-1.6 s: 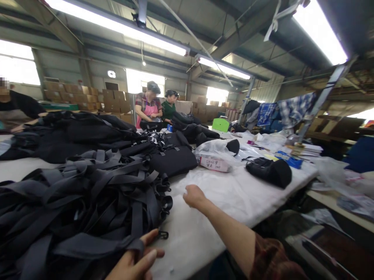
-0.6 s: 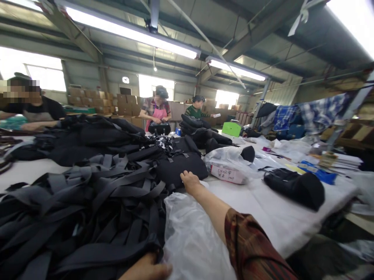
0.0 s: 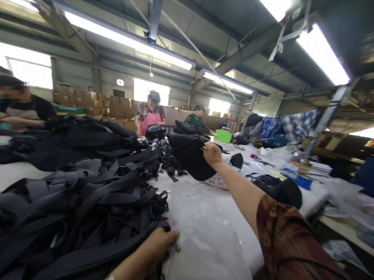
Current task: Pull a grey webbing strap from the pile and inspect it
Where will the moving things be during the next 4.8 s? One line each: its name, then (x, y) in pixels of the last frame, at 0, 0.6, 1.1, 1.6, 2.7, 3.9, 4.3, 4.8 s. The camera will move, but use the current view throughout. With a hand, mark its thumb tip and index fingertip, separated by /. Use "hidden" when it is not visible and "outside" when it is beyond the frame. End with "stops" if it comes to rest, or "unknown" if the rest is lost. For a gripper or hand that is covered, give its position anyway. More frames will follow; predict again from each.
black padded pouch: (193, 156) (177, 181) (125, 260) stops
grey webbing strap: hidden (152, 220) outside hidden hidden hidden outside outside
white serrated tie strip: hidden hidden hidden hidden hidden (39, 244) (105, 255) (136, 209)
left hand: (181, 233)/(180, 228) (168, 216)/(160, 214) outside unknown
right hand: (202, 147)/(204, 148) (186, 176)/(186, 173) outside unknown

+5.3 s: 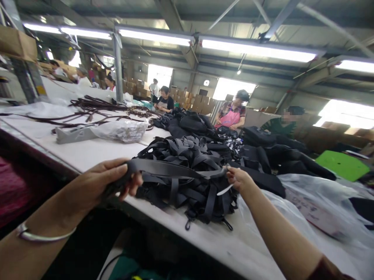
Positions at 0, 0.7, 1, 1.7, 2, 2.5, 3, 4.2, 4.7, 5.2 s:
grey webbing strap: (172, 170) (173, 178) (182, 171) (190, 182) (185, 182) (173, 188) (184, 188) (183, 201) (170, 195) (190, 195)
white serrated tie strip: (226, 189) hidden hidden (201, 195) (196, 194) hidden hidden (205, 204) (197, 228) (192, 225)
left hand: (131, 168)/(136, 179) (196, 127)/(199, 134) (195, 134)/(195, 142) (172, 196)/(174, 201) (174, 205)/(176, 208) (175, 202)/(187, 192) (175, 213)/(181, 213) (175, 225)/(178, 226) (174, 189)/(169, 198) (191, 210)/(187, 214)
right hand: (227, 164)/(227, 167) (169, 203)/(172, 168) (174, 192)/(175, 188) (207, 152)/(206, 163) (197, 149)/(193, 160) (171, 172)/(168, 176) (188, 161)/(186, 170) (196, 166)/(192, 176) (188, 184)/(190, 192) (189, 185)/(187, 181)

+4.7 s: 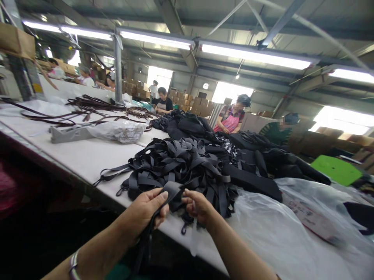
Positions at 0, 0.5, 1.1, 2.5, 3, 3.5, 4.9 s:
grey webbing strap: (167, 198) (188, 198) (164, 223) (174, 221) (171, 221) (169, 213) hidden
white serrated tie strip: (194, 233) (189, 229) hidden hidden hidden hidden (169, 203)
left hand: (171, 192)/(166, 201) (188, 214)/(183, 219) (156, 204)/(168, 227) (167, 237)/(172, 235) (162, 228)/(167, 233) (157, 220)/(161, 225) unknown
right hand: (185, 187)/(187, 195) (187, 188)/(185, 184) (178, 203)/(169, 194) (171, 214)/(170, 213) (170, 228)/(168, 200) (172, 214)/(169, 201) (176, 210)/(175, 206)

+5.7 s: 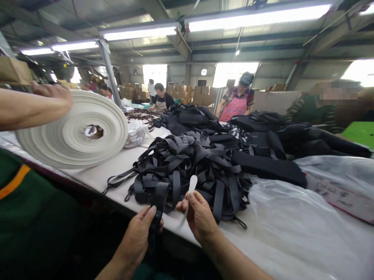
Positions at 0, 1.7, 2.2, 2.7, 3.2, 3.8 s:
grey webbing strap: (157, 214) (140, 233) (157, 222) (156, 226) (155, 230) (158, 227)
white serrated tie strip: (189, 196) (137, 222) (161, 218) (153, 221) (165, 227) (166, 220)
left hand: (160, 206)/(159, 212) (143, 232)/(146, 230) (163, 225)/(166, 223) (137, 200)/(147, 203) (165, 227)/(168, 230) (167, 225)/(173, 219)
right hand: (190, 194)/(187, 199) (145, 235)/(147, 234) (164, 227)/(161, 232) unknown

